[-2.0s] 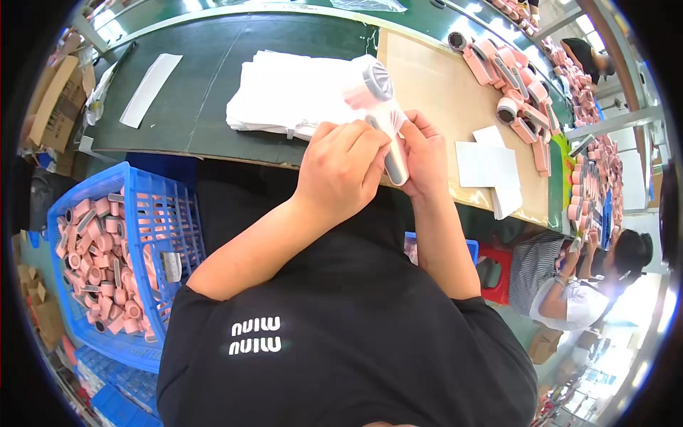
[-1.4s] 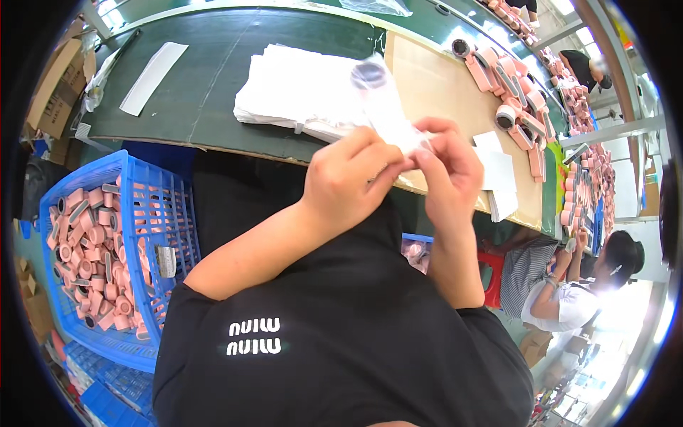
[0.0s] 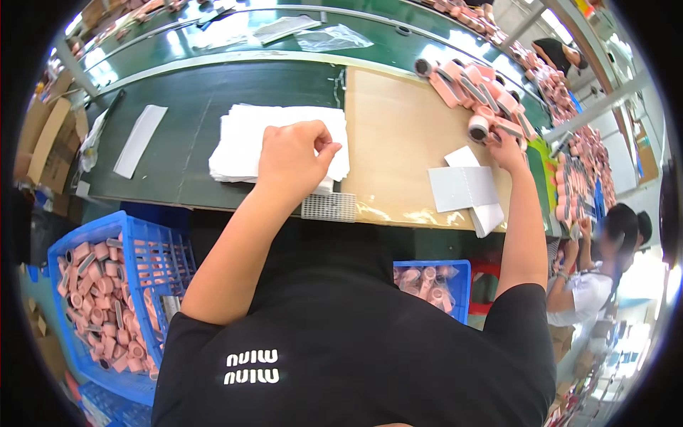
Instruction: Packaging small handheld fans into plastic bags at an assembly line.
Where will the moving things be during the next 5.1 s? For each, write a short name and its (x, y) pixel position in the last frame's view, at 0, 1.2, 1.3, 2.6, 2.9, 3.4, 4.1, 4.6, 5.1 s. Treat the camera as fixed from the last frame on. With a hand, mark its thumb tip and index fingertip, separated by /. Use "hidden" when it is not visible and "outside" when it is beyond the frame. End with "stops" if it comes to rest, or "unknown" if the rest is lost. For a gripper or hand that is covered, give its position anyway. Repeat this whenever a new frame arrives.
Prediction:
pink handheld fan: (490, 125) (338, 153) (339, 154) (353, 148) (379, 142) (441, 305) hidden hidden hidden
clear plastic bag: hidden (330, 139) (334, 142) (323, 123) (366, 136) (446, 305) hidden hidden hidden
pink handheld fan: hidden (442, 92) (442, 92) (442, 92) (442, 92) (442, 92) (442, 92) (458, 95) (375, 168)
left hand: (334, 146)/(326, 150) (324, 141)/(325, 142) (328, 145)/(329, 146) (348, 198)/(351, 191) (361, 217)/(367, 203) (322, 153)/(324, 146) (325, 154)/(319, 156) (315, 141)/(308, 142) (308, 140)/(305, 142)
right hand: (488, 142)/(492, 129) (349, 157)/(347, 146) (348, 156)/(347, 146) (366, 152)/(350, 141) (404, 155)/(393, 153) (458, 302)/(466, 301) (452, 104)/(457, 103) (458, 105)/(462, 105) (392, 166)/(380, 153)

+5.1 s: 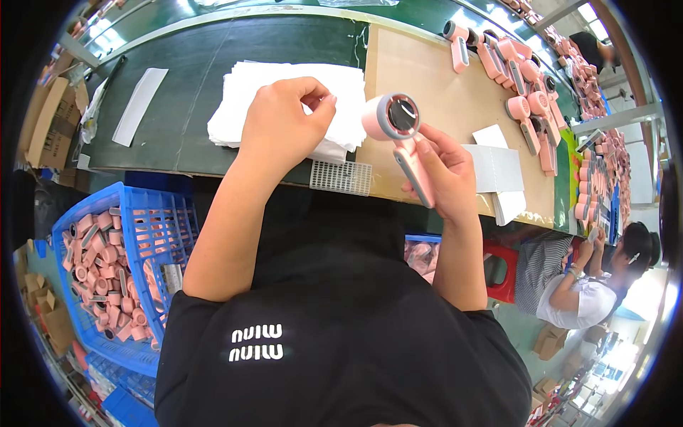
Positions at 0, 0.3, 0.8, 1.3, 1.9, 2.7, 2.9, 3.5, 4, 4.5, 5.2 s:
pink handheld fan: (403, 141) (398, 112) (362, 110) (353, 133) (389, 102) (444, 297) hidden hidden hidden hidden hidden
clear plastic bag: hidden hidden hidden (333, 94) (389, 97) (446, 300) hidden hidden hidden hidden hidden
pink handheld fan: (523, 118) (523, 118) (523, 118) (523, 118) (523, 118) (523, 118) (523, 118) (520, 118) (407, 127) (357, 132) (344, 103)
clear plastic bag: hidden hidden hidden hidden hidden hidden hidden hidden hidden (339, 99) (363, 104)
left hand: (329, 101)/(325, 103) (327, 107)/(326, 104) (315, 101)/(322, 98) (321, 100)/(329, 98) (380, 194)/(391, 184) (345, 112)/(337, 113) (330, 113)/(326, 117) (340, 110)/(339, 112) (333, 105)/(332, 104) (360, 136)/(365, 131) (382, 185)/(380, 177)
right hand: (423, 141)/(411, 124) (419, 115)/(394, 102) (381, 110)/(354, 104) (366, 128)/(361, 115) (418, 112)/(404, 110) (458, 299)/(462, 296) (473, 265)/(472, 262) (518, 127)/(529, 123) (419, 121)/(413, 116) (365, 126)/(366, 119) (415, 144)/(407, 141)

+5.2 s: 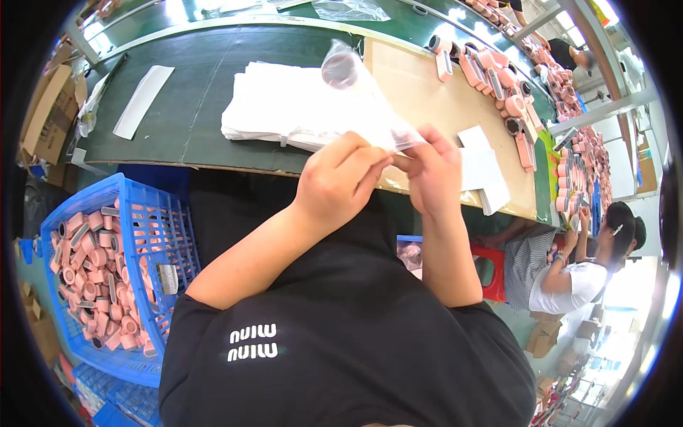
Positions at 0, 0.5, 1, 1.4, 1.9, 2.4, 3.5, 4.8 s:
pink handheld fan: (361, 94) (439, 275) hidden hidden hidden hidden hidden hidden
clear plastic bag: (368, 101) (445, 277) hidden hidden hidden hidden hidden hidden
pink handheld fan: (442, 54) (442, 54) (442, 54) (443, 50) (434, 82) (406, 107) (372, 130) (371, 112)
clear plastic bag: hidden hidden hidden hidden hidden hidden (335, 106) (345, 89)
left hand: (386, 170)/(386, 161) (362, 119)/(351, 113) (347, 107)/(345, 109) (360, 106)/(347, 109) (354, 120)/(344, 123) (350, 115)/(341, 113) (333, 94)/(329, 96) (376, 153)/(378, 146)
right hand: (412, 137)/(405, 134) (464, 271)/(463, 274) (457, 180)/(451, 182) (436, 55)/(451, 59) (448, 92)/(433, 94) (413, 114)/(401, 99) (383, 134)/(378, 123) (378, 119)/(371, 103)

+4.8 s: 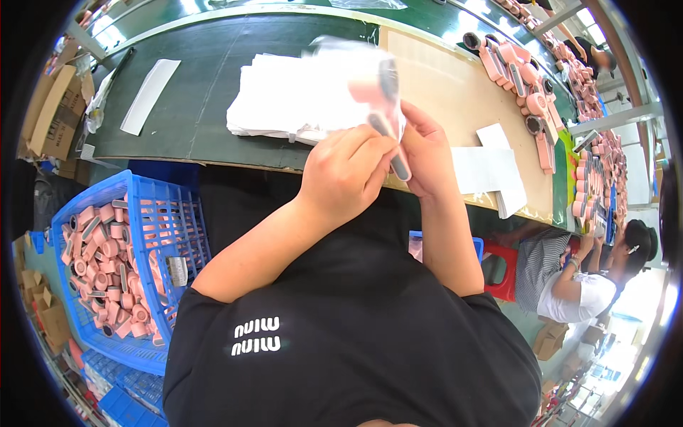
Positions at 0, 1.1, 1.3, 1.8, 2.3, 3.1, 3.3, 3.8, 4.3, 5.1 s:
pink handheld fan: (383, 111) (443, 287) hidden hidden hidden hidden hidden hidden hidden hidden
clear plastic bag: (357, 83) (444, 291) hidden hidden hidden hidden hidden hidden hidden hidden
pink handheld fan: (541, 111) (541, 111) (541, 111) (548, 119) (519, 100) (374, 119) (379, 105) (460, 236) hidden hidden
clear plastic bag: hidden hidden hidden hidden hidden (357, 95) (371, 86) (464, 237) hidden hidden
left hand: (388, 154)/(391, 146) (368, 111)/(353, 112) (356, 109)/(351, 113) (363, 109)/(359, 109) (350, 106)/(350, 107) (381, 143)/(388, 133) (384, 157)/(391, 150) (358, 122)/(359, 116) (367, 108)/(360, 112) (360, 109)/(352, 108)
right hand: (392, 116)/(385, 97) (448, 301)/(451, 302) (464, 302)/(465, 301) (542, 123)/(556, 110) (522, 110)/(517, 108) (381, 115)/(380, 100) (396, 114)/(385, 99) (485, 229)/(489, 232) (479, 288)/(479, 289) (541, 134)/(546, 136)

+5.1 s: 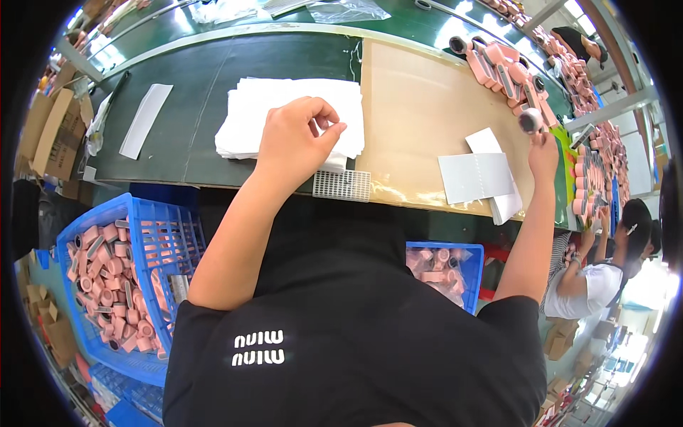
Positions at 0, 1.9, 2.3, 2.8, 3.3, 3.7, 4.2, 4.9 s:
pink handheld fan: (535, 129) (362, 130) (438, 226) (451, 305) hidden hidden hidden hidden
clear plastic bag: hidden (363, 100) (465, 206) (455, 307) hidden hidden hidden hidden
pink handheld fan: hidden (537, 141) (537, 141) (537, 141) (537, 141) (537, 141) (543, 132) (351, 127)
left hand: (340, 126)/(331, 126) (355, 185)/(361, 180) (362, 185)/(369, 177) (349, 125)/(349, 119) (355, 126)/(350, 129) (344, 131)/(340, 131) (328, 119)/(329, 117) (328, 132)/(322, 101)
right hand: (534, 132)/(539, 133) (389, 123)/(373, 117) (472, 207)/(464, 203) (471, 326)/(471, 329) (457, 306)/(457, 308) (554, 153)/(553, 160) (542, 138)/(541, 142) (371, 131)/(349, 124)

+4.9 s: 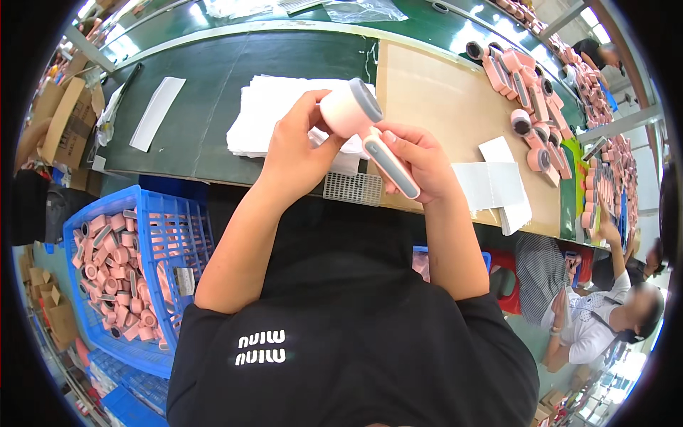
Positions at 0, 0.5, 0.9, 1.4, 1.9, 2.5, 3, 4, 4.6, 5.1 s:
pink handheld fan: (368, 131) (367, 143) (363, 153) (351, 166) (350, 167) (372, 146) (383, 148) hidden hidden hidden
clear plastic bag: hidden hidden hidden hidden (359, 134) (391, 113) (404, 137) hidden hidden hidden
pink handheld fan: (543, 165) (543, 165) (543, 165) (543, 165) (543, 165) (543, 165) (543, 165) (543, 165) (544, 162) (471, 161)
left hand: (343, 133)/(339, 102) (322, 120)/(310, 96) (334, 133)/(331, 128) (327, 122)/(329, 125) (355, 160)/(353, 156) (385, 195)/(382, 184) (378, 183)/(376, 183) (358, 139)/(352, 127) (355, 127)/(351, 125) (358, 133)/(352, 137)
right hand: (387, 135)/(365, 127) (390, 145)/(376, 131) (399, 151)/(382, 136) (379, 158)/(375, 143) (373, 155)/(377, 143) (410, 137)/(393, 133) (419, 159)/(407, 160) (487, 294)/(484, 302) (533, 172)/(545, 160) (474, 169)/(471, 153)

